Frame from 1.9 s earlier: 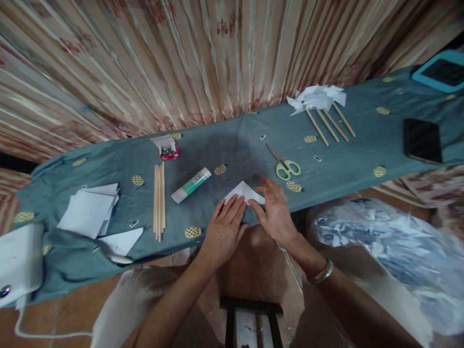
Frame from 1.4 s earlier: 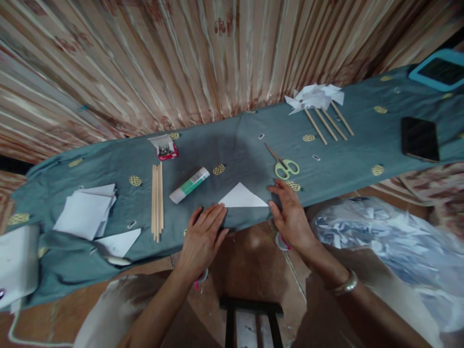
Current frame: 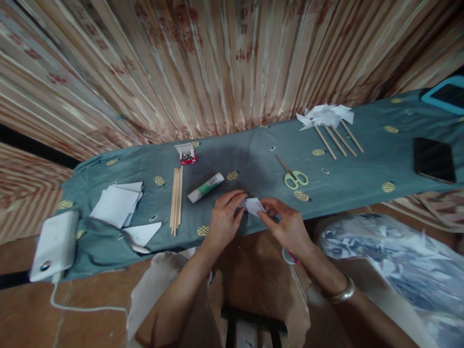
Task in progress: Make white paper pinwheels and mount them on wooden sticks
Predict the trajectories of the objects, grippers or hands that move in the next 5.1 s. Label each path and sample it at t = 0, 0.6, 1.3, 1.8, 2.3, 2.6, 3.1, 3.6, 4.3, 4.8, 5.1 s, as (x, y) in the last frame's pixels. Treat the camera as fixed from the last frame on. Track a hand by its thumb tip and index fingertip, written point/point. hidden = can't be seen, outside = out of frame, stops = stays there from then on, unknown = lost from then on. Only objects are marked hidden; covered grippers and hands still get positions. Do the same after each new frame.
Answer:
white square paper sheet: (253, 206) (259, 211) (264, 222) (265, 207) (259, 210) (260, 210) (255, 205) stops
left hand: (242, 206)/(248, 194) (248, 210)/(250, 207) (259, 208)/(262, 207) (247, 215)/(255, 207) (249, 219)/(254, 214) (251, 223)/(255, 219) (248, 215)/(249, 216) (260, 236)/(266, 217) (260, 237)/(263, 215) stops
right hand: (260, 212)/(257, 206) (263, 205)/(259, 207) (262, 207)/(260, 207) (277, 199)/(277, 191) (274, 219)/(259, 209) (273, 221)/(262, 218) (268, 208)/(265, 209) (266, 203)/(267, 206) (265, 202)/(268, 206) (264, 205)/(268, 202) (266, 207)/(268, 201)

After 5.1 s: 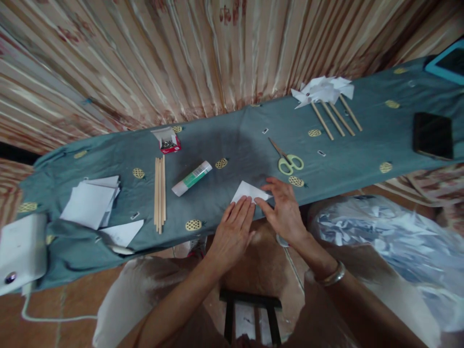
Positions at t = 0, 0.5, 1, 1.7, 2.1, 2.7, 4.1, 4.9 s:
white square paper sheet: (248, 191) (248, 195) (245, 195) (239, 193) (234, 191) (221, 173) (199, 156) (209, 161)
green-handled scissors: (285, 159) (285, 159) (285, 159) (285, 159) (281, 160) (274, 161) (243, 209) (244, 205)
left hand: (251, 228)/(254, 205) (232, 235)/(236, 213) (231, 237)/(235, 214) (227, 197)/(230, 211) (222, 196)/(219, 212) (203, 182)/(205, 198) (182, 167)/(187, 175) (194, 170)/(197, 179)
right hand: (258, 197)/(260, 190) (274, 193)/(268, 190) (257, 197)/(254, 191) (256, 197)/(254, 197) (285, 170)/(279, 162) (277, 169)/(278, 165) (239, 229)/(228, 210) (240, 225)/(231, 208)

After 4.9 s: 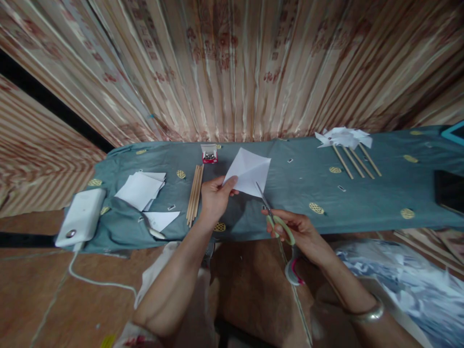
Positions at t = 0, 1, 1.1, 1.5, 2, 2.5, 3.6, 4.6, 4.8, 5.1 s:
white square paper sheet: (249, 172) (252, 173) (252, 173) (252, 173) (254, 177) (256, 178) (257, 179) (255, 178) (248, 174) (266, 205)
green-handled scissors: (272, 215) (274, 215) (274, 216) (275, 215) (275, 214) (275, 214) (276, 214) (275, 216) (284, 222) (310, 195)
left hand: (239, 176)/(238, 184) (241, 178)/(239, 186) (241, 178)/(240, 187) (242, 179)/(240, 188) (244, 181)/(243, 191) (245, 182)/(244, 191) (248, 183)/(246, 192) (245, 182)/(244, 191) (240, 180)/(238, 186) (256, 202)/(250, 206)
right hand: (272, 226)/(261, 214) (273, 228)/(263, 216) (273, 228)/(263, 216) (273, 228)/(265, 217) (273, 225)/(265, 217) (273, 226)/(265, 217) (274, 224)/(265, 218) (274, 227)/(265, 221) (284, 229)/(273, 223) (295, 209)/(296, 193)

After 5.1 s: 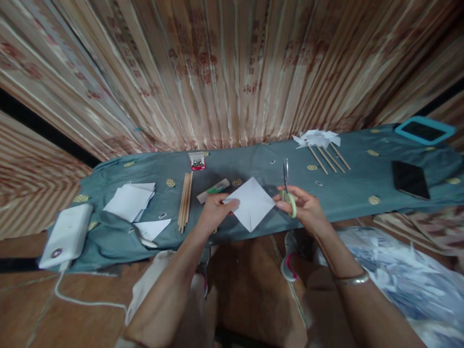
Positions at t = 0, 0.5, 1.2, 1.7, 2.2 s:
white square paper sheet: (251, 204) (260, 190) (233, 184) (233, 181) (236, 182)
green-handled scissors: (287, 191) (283, 188) (263, 191) (256, 220) (255, 218)
left hand: (242, 202)/(237, 207) (255, 205)/(255, 197) (240, 188)/(233, 181) (240, 184)/(235, 179) (242, 186)/(237, 182)
right hand: (276, 205)/(277, 191) (267, 198)/(276, 188) (251, 196)/(254, 191) (249, 233)/(245, 226) (250, 233)/(246, 227)

